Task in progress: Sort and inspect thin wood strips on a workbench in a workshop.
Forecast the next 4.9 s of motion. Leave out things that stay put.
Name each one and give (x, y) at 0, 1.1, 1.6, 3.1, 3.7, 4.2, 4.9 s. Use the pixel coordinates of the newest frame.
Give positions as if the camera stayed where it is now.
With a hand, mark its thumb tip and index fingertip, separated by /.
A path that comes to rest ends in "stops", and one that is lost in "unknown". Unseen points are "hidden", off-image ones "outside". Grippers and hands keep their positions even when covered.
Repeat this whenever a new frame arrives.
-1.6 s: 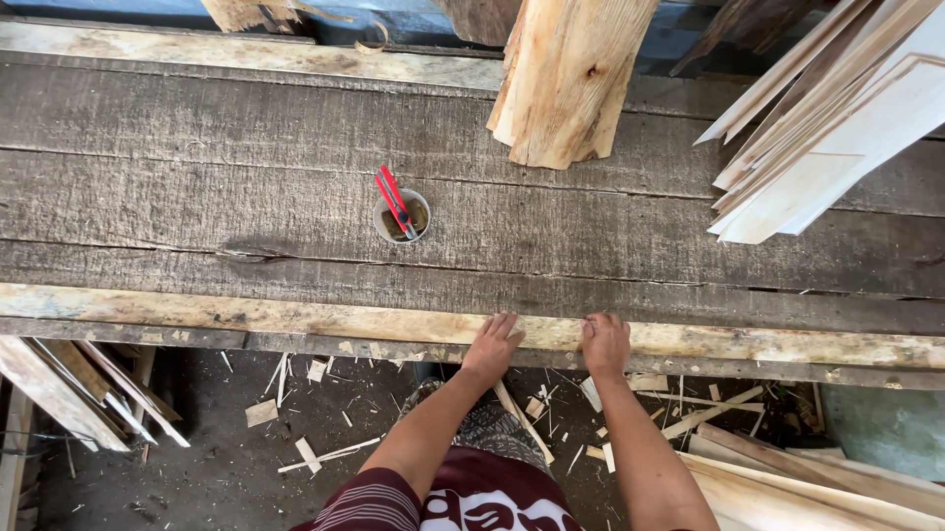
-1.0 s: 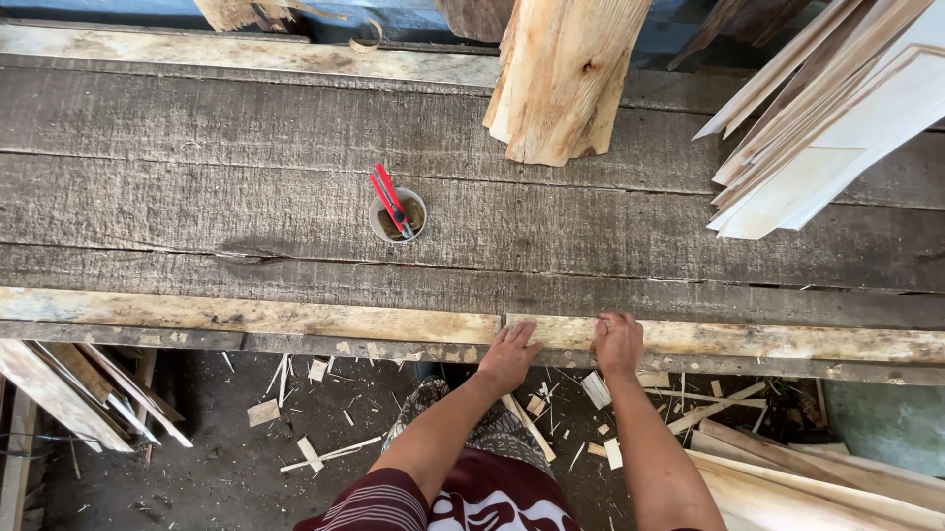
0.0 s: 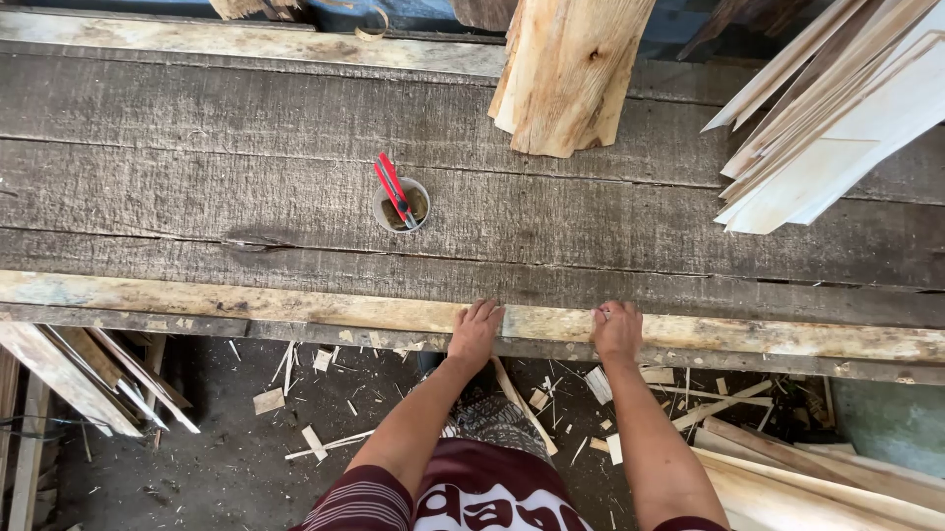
red utility knife: (394, 189) (394, 189) (394, 189) (394, 189) (394, 189) (403, 192) (298, 197)
left hand: (489, 333)/(501, 308) (491, 328)/(501, 297) (489, 340)/(499, 313) (294, 346)/(287, 313) (279, 313)/(277, 301) (271, 290)/(261, 262) (182, 260)/(178, 239)
right hand: (593, 310)/(601, 310) (591, 318)/(600, 311) (586, 326)/(596, 310) (398, 311)/(424, 287) (406, 240)/(425, 224) (398, 210)/(416, 190) (295, 207)/(308, 191)

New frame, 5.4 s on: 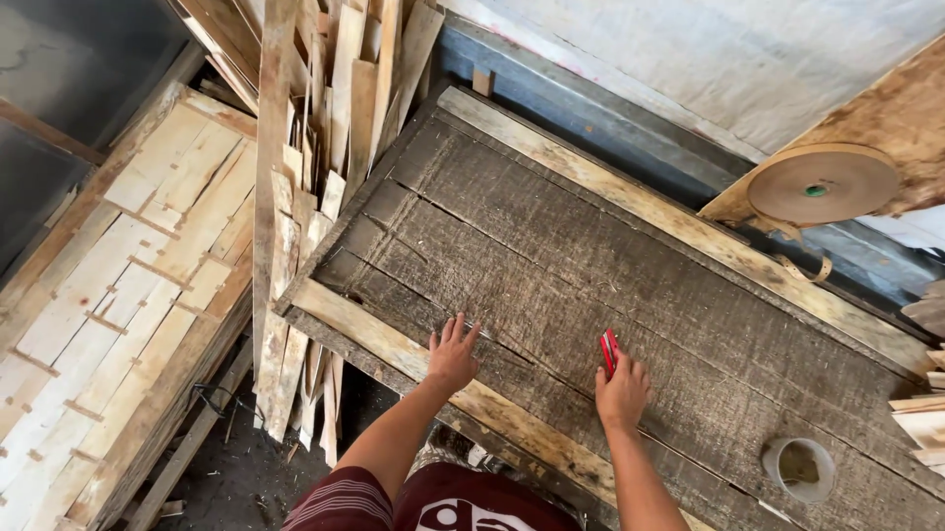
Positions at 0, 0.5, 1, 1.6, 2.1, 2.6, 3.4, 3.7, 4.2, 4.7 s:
red utility knife: (610, 354) (622, 369) stops
long mottled wood strip: hidden hidden hidden hidden (278, 275) (278, 275) (289, 282) (284, 286) (303, 240) (370, 274)
left hand: (478, 364)/(476, 323) (477, 365)/(477, 323) (468, 356)/(477, 326) (413, 311)/(423, 295) (382, 306)/(393, 293) (340, 265)/(348, 257) (320, 248)/(322, 227) (317, 241)/(317, 237) (328, 182)/(331, 175) (365, 287)/(371, 252)
right hand: (600, 370)/(620, 352) (549, 370)/(562, 345) (540, 366)/(559, 342) (439, 321)/(465, 299) (433, 318)/(462, 296) (414, 292)/(435, 273) (333, 239)/(337, 219) (327, 238)/(332, 233) (329, 237)/(330, 247) (524, 271)/(521, 268)

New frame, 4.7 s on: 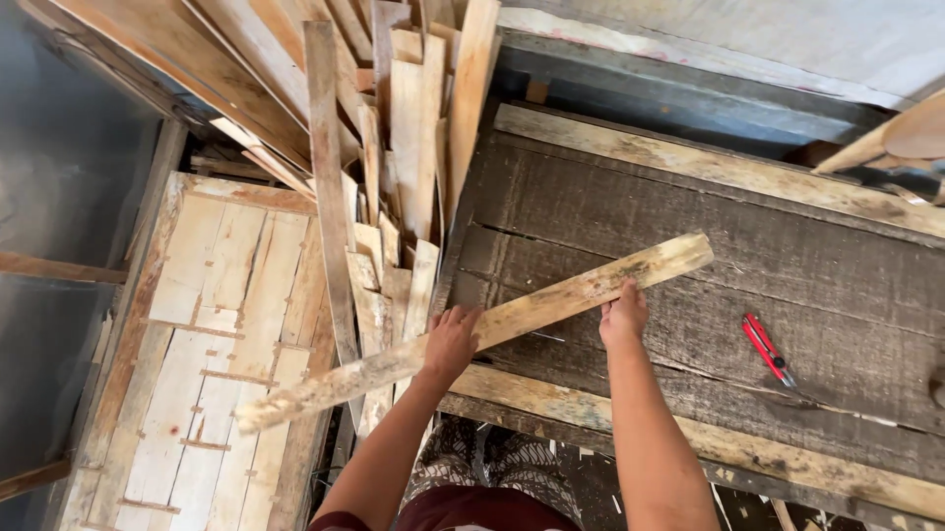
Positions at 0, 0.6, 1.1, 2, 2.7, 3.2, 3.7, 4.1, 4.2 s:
long mottled wood strip: (484, 327) (538, 335) (562, 342) (628, 319) (628, 333) (608, 332) (598, 318) (609, 321) (608, 323)
left hand: (482, 343)/(479, 305) (565, 353)/(565, 300) (543, 339)/(530, 336) (548, 364)/(549, 333) (538, 356)/(533, 316) (572, 341)/(568, 336) (573, 338)/(577, 302) (584, 342)/(586, 299) (584, 343)/(587, 300)
right hand: (632, 279)/(625, 275) (605, 322)/(595, 321) (633, 325)/(626, 323) (653, 341)/(663, 337) (655, 340)/(650, 341) (654, 341)/(641, 343) (735, 362)/(755, 349) (747, 363)/(773, 355) (746, 364)/(772, 364)

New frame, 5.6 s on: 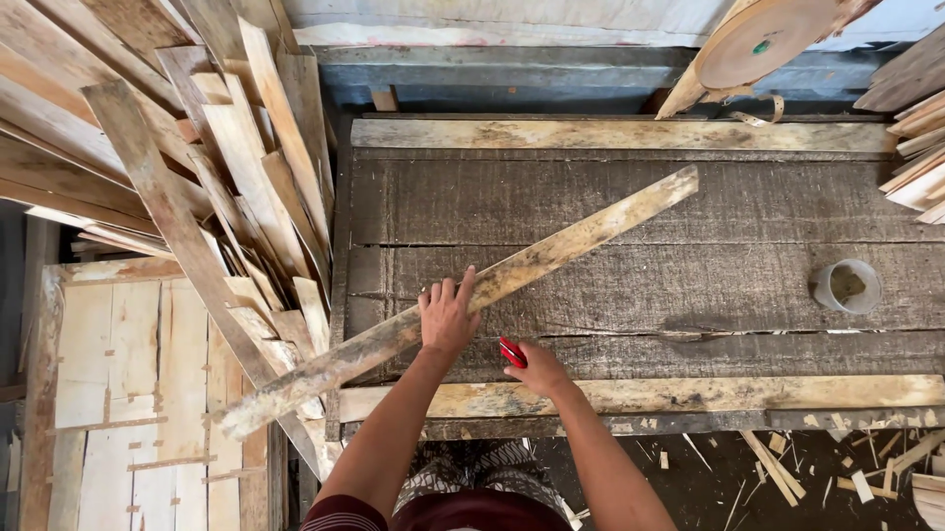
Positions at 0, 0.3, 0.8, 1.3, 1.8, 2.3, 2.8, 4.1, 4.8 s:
red utility knife: (514, 354) (516, 348) (545, 310) (529, 309) (522, 301) (515, 304) (514, 303) (518, 303) (556, 306)
long mottled wood strip: (467, 298) (461, 326) (482, 333) (506, 298) (497, 320) (494, 324) (490, 329) (491, 325) (493, 354)
left hand: (475, 314)/(469, 265) (475, 342)/(458, 296) (482, 358)/(458, 320) (484, 316)/(480, 313) (483, 339)/(473, 331) (516, 357)/(474, 333) (511, 361)/(469, 335) (511, 360)/(469, 339) (463, 369)/(451, 369)
right hand: (503, 370)/(516, 358) (502, 364)/(517, 358) (531, 295)/(532, 298) (512, 306)/(511, 301) (507, 310)/(512, 303) (504, 315)/(513, 302) (502, 314)/(510, 303) (504, 315)/(511, 303) (556, 288)/(546, 304)

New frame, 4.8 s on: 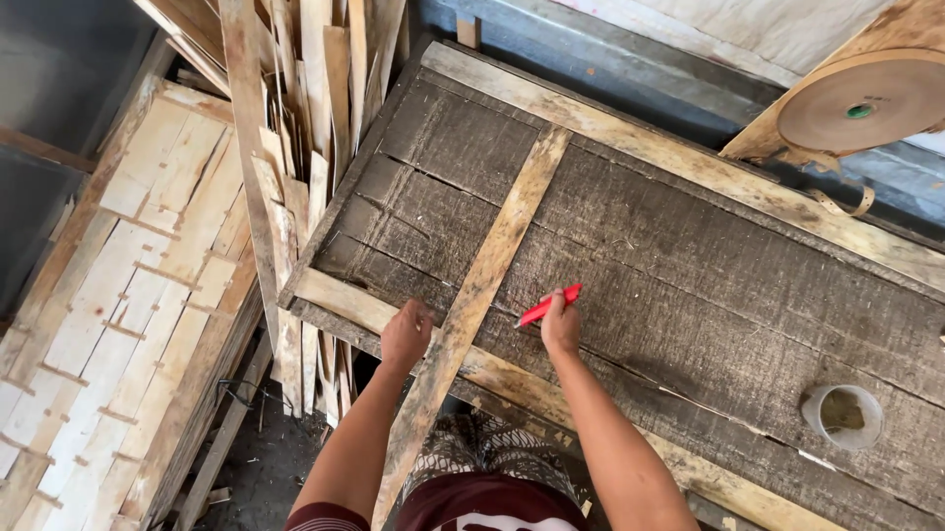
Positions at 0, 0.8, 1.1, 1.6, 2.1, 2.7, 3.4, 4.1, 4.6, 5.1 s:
red utility knife: (549, 305) (546, 337) (544, 333) (495, 338) (468, 341) (467, 341) (464, 339) (469, 343) (473, 345) (481, 351)
left hand: (432, 315)/(422, 310) (450, 347)/(432, 325) stops
right hand: (558, 289)/(543, 300) (558, 342)/(571, 339) (535, 352)/(555, 327) (497, 347)/(495, 339) (478, 350)/(468, 335) (476, 353)/(467, 335) (491, 350)/(465, 331) (494, 353)/(472, 337) (495, 356)/(478, 340) (506, 361)/(483, 343)

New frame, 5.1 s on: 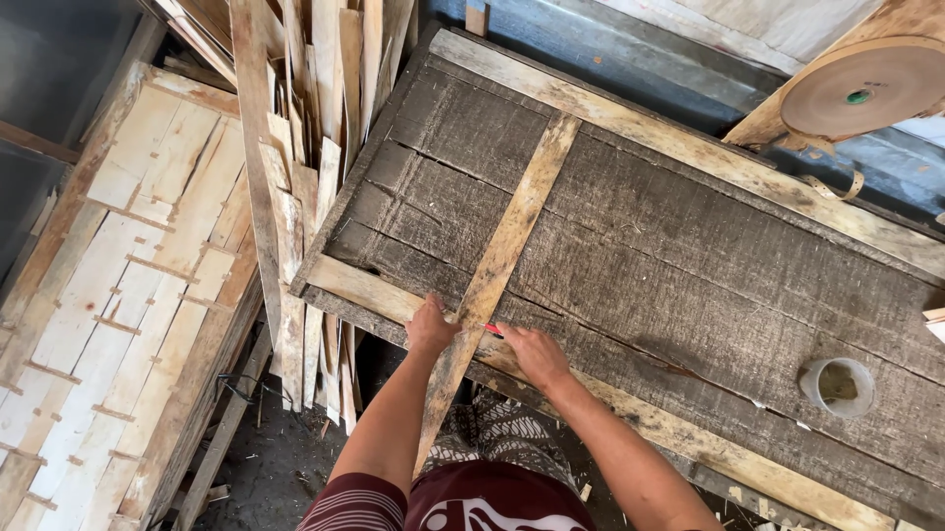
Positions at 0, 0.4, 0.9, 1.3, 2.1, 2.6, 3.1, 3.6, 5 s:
red utility knife: (495, 330) (514, 335) (536, 308) (569, 291) (617, 293) (609, 266) (597, 250) (596, 245) (592, 242)
long mottled wood strip: (478, 304) (480, 300) (480, 297) (487, 311) (565, 253) (572, 240) stops
left hand: (462, 329)/(438, 306) (462, 329)/(439, 306) (482, 336)/(454, 304) (497, 331)/(487, 289) (567, 266)/(579, 235) (562, 259)/(574, 230) (544, 260)/(574, 235) (553, 257)/(573, 234) (543, 256)/(575, 231)
right hand: (520, 338)/(497, 322) (540, 339)/(515, 326) (541, 320)/(540, 299) (570, 300)/(575, 281) (613, 305)/(626, 285) (603, 282)/(621, 255) (589, 269)/(607, 238) (590, 265)/(609, 234) (585, 262)/(605, 232)

